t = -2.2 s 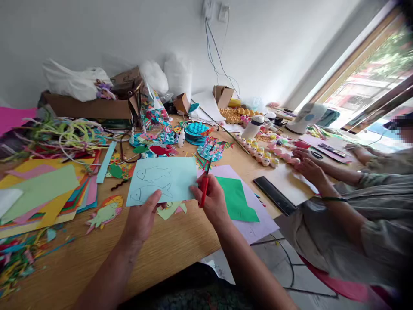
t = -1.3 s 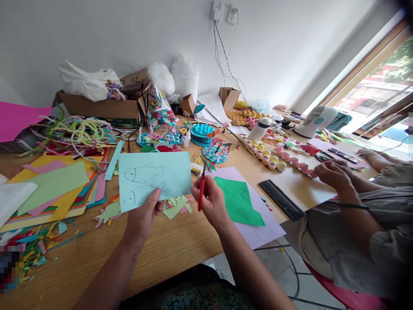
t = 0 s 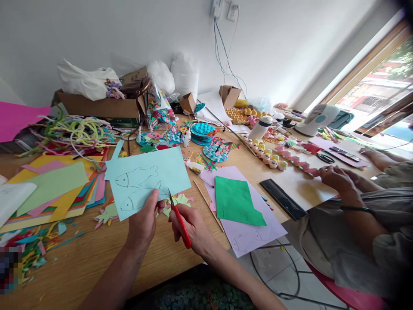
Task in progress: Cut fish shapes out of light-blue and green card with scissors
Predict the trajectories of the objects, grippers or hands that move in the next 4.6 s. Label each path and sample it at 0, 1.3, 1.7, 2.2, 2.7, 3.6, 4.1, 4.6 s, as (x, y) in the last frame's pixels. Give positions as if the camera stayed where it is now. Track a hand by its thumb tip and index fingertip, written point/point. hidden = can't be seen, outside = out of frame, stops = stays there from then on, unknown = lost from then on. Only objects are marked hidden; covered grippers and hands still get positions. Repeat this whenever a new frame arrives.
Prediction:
red-handled scissors: (180, 221) (181, 220) (181, 219) (180, 218) (179, 216) (180, 214) (178, 215) (191, 232)
light-blue card with fish drawing: (146, 181) (149, 185) (151, 186) (154, 186) (154, 185) (156, 188) (156, 189) (147, 188)
left hand: (159, 189)/(154, 205) (163, 192)/(157, 192) (161, 193)/(156, 190) (162, 192)/(157, 181) (163, 192)/(155, 179) (164, 196)/(157, 185) (163, 196)/(156, 183) (159, 193)/(148, 181)
right hand: (166, 211)/(174, 226) (170, 208)/(170, 226) (170, 207)/(169, 225) (170, 205)/(167, 223) (169, 205)/(170, 222) (173, 202)/(169, 226) (168, 202)/(166, 221) (177, 222)/(182, 240)

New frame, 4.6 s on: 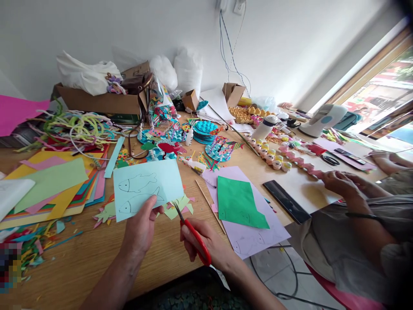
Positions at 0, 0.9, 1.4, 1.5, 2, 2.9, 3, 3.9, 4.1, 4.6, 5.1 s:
red-handled scissors: (193, 235) (180, 215) (177, 210) (177, 211) (175, 210) (174, 212) (174, 212) (177, 211) (176, 212) (178, 210) (174, 214)
light-blue card with fish drawing: (148, 188) (151, 190) (152, 190) (152, 190) (153, 193) (154, 198) (154, 199) (151, 209) (151, 210) (152, 213) (148, 209)
left hand: (160, 194)/(149, 180) (161, 197)/(156, 186) (163, 198)/(157, 192) (163, 198)/(156, 191) (162, 200)/(155, 191) (163, 206)/(154, 194) (164, 206)/(154, 194) (168, 214)/(156, 199) (165, 215)/(156, 201) (168, 220)/(156, 204) (162, 215)/(152, 201)
right hand: (179, 224)/(183, 243) (169, 202)/(168, 223) (166, 197)/(168, 217) (166, 197)/(169, 218) (164, 198)/(167, 217) (163, 201)/(169, 219) (163, 202)/(170, 220) (167, 200)/(170, 216) (165, 202)/(171, 218) (168, 200)/(171, 216) (157, 222)/(163, 215)

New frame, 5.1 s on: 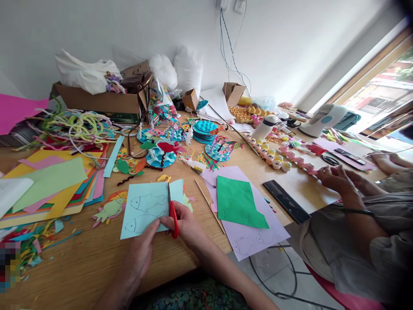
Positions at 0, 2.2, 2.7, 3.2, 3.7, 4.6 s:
red-handled scissors: (173, 214) (183, 199) (179, 201) (180, 192) (183, 182) (201, 216)
light-blue card with fish drawing: (147, 208) (160, 197) (150, 204) (146, 182) (184, 228) (185, 234)
blank light-blue card piece: (177, 191) (48, 176) (55, 179) stops
left hand: (161, 215)/(151, 201) (63, 169)/(48, 165) (128, 178)/(134, 178) (134, 184)/(126, 180) (150, 197)/(144, 196) (163, 243)/(167, 228)
right hand: (156, 222)/(162, 215) (173, 205)/(173, 203) (168, 211)/(173, 206) (164, 197)/(172, 195) (172, 190)/(177, 187) (203, 224)/(201, 220)

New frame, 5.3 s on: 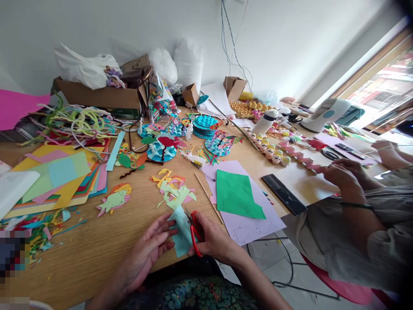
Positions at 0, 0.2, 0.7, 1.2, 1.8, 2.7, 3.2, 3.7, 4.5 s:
red-handled scissors: (194, 231) (197, 227) (215, 201) (192, 181) (195, 176) (176, 214) stops
light-blue card with fish drawing: (181, 231) (182, 230) (184, 205) (162, 187) (157, 177) (143, 170) (144, 171) (145, 172) (150, 177)
left hand: (169, 230)/(171, 216) (168, 230)/(172, 216) (148, 210)/(151, 207) (165, 190)/(166, 181) (160, 187)/(157, 181) (149, 178)/(144, 169) (150, 179)/(146, 172) (150, 183)/(147, 177) (156, 186)/(151, 187)
right hand: (186, 255)/(194, 228) (189, 241)/(194, 225) (197, 208)/(205, 203) (178, 186)/(186, 181) (180, 180)/(189, 174) (167, 207)/(175, 220) (165, 204)/(173, 217) (164, 206)/(172, 219) (163, 206)/(169, 217)

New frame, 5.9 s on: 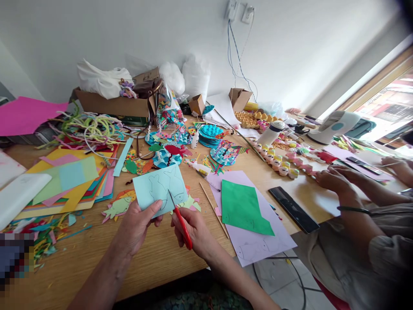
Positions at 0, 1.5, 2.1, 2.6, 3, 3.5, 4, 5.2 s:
red-handled scissors: (181, 223) (184, 225) (185, 226) (184, 229) (185, 230) (186, 234) (188, 234) (202, 243)
light-blue card with fish drawing: (160, 191) (162, 197) (164, 202) (165, 206) (166, 212) (167, 219) (168, 226) (146, 197)
narrow light-blue card strip with fish drawing: hidden hidden hidden hidden hidden hidden (187, 213) (199, 211)
left hand: (167, 201)/(161, 204) (168, 208)/(162, 213) (168, 212)/(161, 219) (170, 216)/(163, 222) (171, 221)/(164, 228) (175, 229)/(168, 234) (179, 235)/(171, 240) (159, 204)/(156, 202)
right hand: (170, 213)/(173, 228) (173, 217)/(177, 231) (174, 220)/(178, 232) (172, 220)/(178, 235) (174, 220)/(181, 237) (176, 221)/(183, 240) (179, 221)/(183, 241) (200, 238)/(200, 239)

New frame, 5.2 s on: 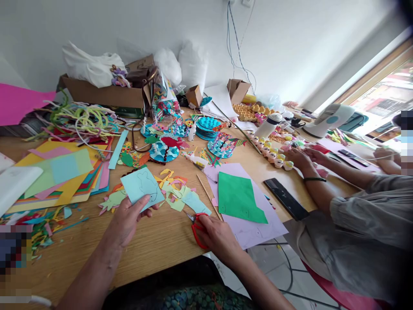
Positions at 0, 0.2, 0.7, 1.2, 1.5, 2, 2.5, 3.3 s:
red-handled scissors: (199, 232) (210, 218) (179, 184) (178, 164) (172, 166) (172, 174) (168, 183) (162, 218)
light-blue card with fish drawing: (143, 189) (144, 188) (150, 180) (149, 166) (138, 174) (126, 187) (128, 189) (115, 190)
left hand: (156, 195)/(153, 193) (154, 190)/(152, 192) (153, 183)/(155, 197) (136, 182)/(139, 192) (134, 190)/(152, 180) (150, 186)/(140, 186) (148, 186)/(143, 187) (144, 187)/(132, 184)
right hand: (197, 227)/(197, 228) (206, 216)/(206, 216) (162, 189)/(173, 185) (162, 172)/(170, 167) (159, 177)/(166, 170) (153, 180)/(163, 176) (150, 188)/(161, 182) (153, 212)/(159, 223)

